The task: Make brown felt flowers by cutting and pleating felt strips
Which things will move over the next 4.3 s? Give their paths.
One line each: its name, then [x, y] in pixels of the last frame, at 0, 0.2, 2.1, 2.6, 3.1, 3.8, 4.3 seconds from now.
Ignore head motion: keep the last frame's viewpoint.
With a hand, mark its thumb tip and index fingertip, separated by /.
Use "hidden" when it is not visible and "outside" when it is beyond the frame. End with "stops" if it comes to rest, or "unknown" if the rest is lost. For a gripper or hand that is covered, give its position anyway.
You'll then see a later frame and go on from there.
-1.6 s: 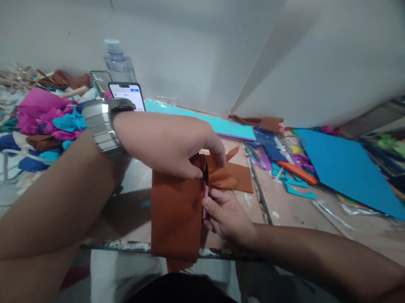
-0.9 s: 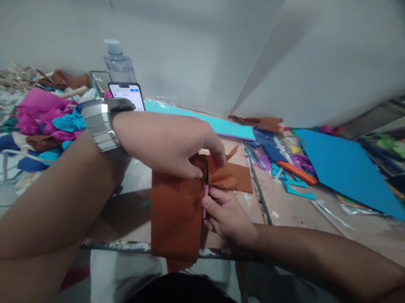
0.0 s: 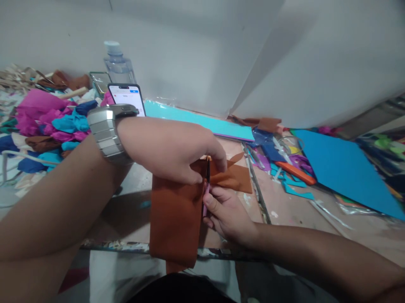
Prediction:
long brown felt strip: [177, 214] [176, 214] [140, 190] [134, 181] [128, 172] [120, 164] [131, 164]
brown felt strip: [232, 178] [231, 178] [206, 101] [227, 134] [217, 132] stops
pink thread snips: [207, 188] [207, 188] hidden [195, 125] [203, 125] stops
left hand: [200, 173]/[220, 176] [200, 175]/[221, 178] [75, 120]/[65, 120] unknown
right hand: [201, 194]/[200, 205] [201, 194]/[199, 206] [208, 109]/[211, 102] [194, 128]/[196, 122] [203, 190]/[202, 187] [210, 189]/[205, 190] [220, 158]/[214, 155]

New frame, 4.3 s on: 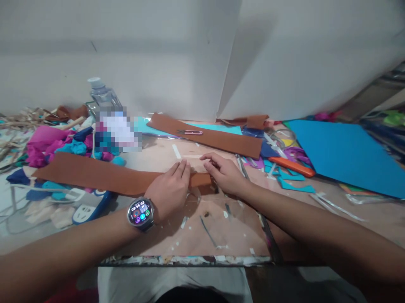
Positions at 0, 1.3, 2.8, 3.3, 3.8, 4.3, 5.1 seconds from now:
left hand: [184, 184]/[189, 165] [202, 222]/[208, 185] [201, 205]/[198, 184] [203, 202]/[199, 185] [205, 203]/[203, 177] [206, 206]/[204, 181] [207, 209]/[205, 181]
right hand: [204, 163]/[200, 161] [203, 170]/[202, 171] [205, 168]/[202, 166] [205, 168]/[201, 166] [204, 169]/[201, 168] [204, 174]/[199, 173] [203, 172]/[202, 168]

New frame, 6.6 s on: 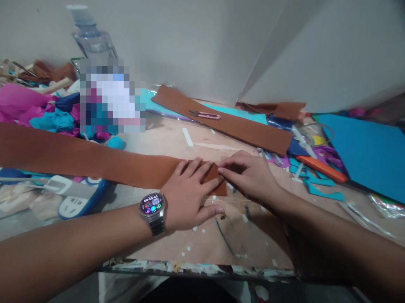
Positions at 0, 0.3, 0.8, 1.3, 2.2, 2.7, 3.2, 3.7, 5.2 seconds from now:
left hand: [226, 212]/[222, 177] [226, 211]/[222, 177] [225, 209]/[218, 176] [221, 199]/[213, 169] [224, 206]/[217, 170] [224, 207]/[215, 172] [221, 200]/[212, 167] [222, 203]/[217, 177] [223, 204]/[216, 177]
right hand: [219, 169]/[218, 167] [218, 171]/[215, 173] [220, 171]/[215, 172] [220, 171]/[215, 172] [223, 171]/[216, 171] [222, 171]/[210, 165] [222, 171]/[210, 164] [228, 166]/[211, 165] [233, 173]/[221, 168]

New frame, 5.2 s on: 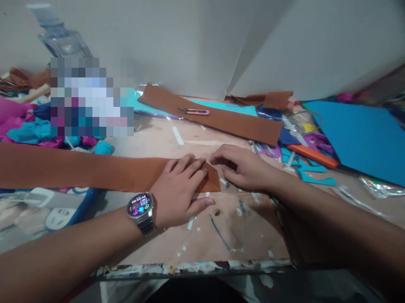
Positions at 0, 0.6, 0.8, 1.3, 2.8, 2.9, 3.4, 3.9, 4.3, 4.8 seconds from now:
left hand: [215, 201]/[208, 174] [214, 200]/[209, 172] [213, 199]/[207, 172] [212, 198]/[207, 172] [211, 195]/[206, 166] [211, 195]/[205, 166] [210, 194]/[204, 165] [210, 194]/[206, 170] [207, 190]/[202, 164] [212, 192]/[204, 164]
right hand: [224, 168]/[212, 164] [216, 168]/[210, 169] [216, 168]/[213, 171] [216, 168]/[210, 169] [213, 172]/[207, 173] stops

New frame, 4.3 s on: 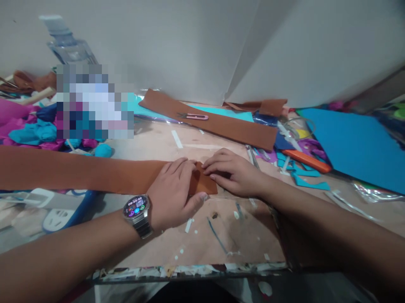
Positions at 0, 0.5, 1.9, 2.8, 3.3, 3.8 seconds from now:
right hand: [212, 176]/[204, 176] [213, 175]/[204, 177] [216, 169]/[203, 169] [219, 171]/[206, 164] [214, 171]/[208, 173] [216, 172]/[208, 177]

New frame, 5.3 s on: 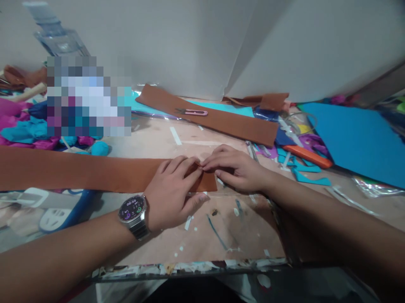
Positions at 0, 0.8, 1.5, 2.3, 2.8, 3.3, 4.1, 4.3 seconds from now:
right hand: [216, 172]/[202, 172] [218, 171]/[202, 167] [216, 165]/[203, 164] [210, 170]/[202, 170] stops

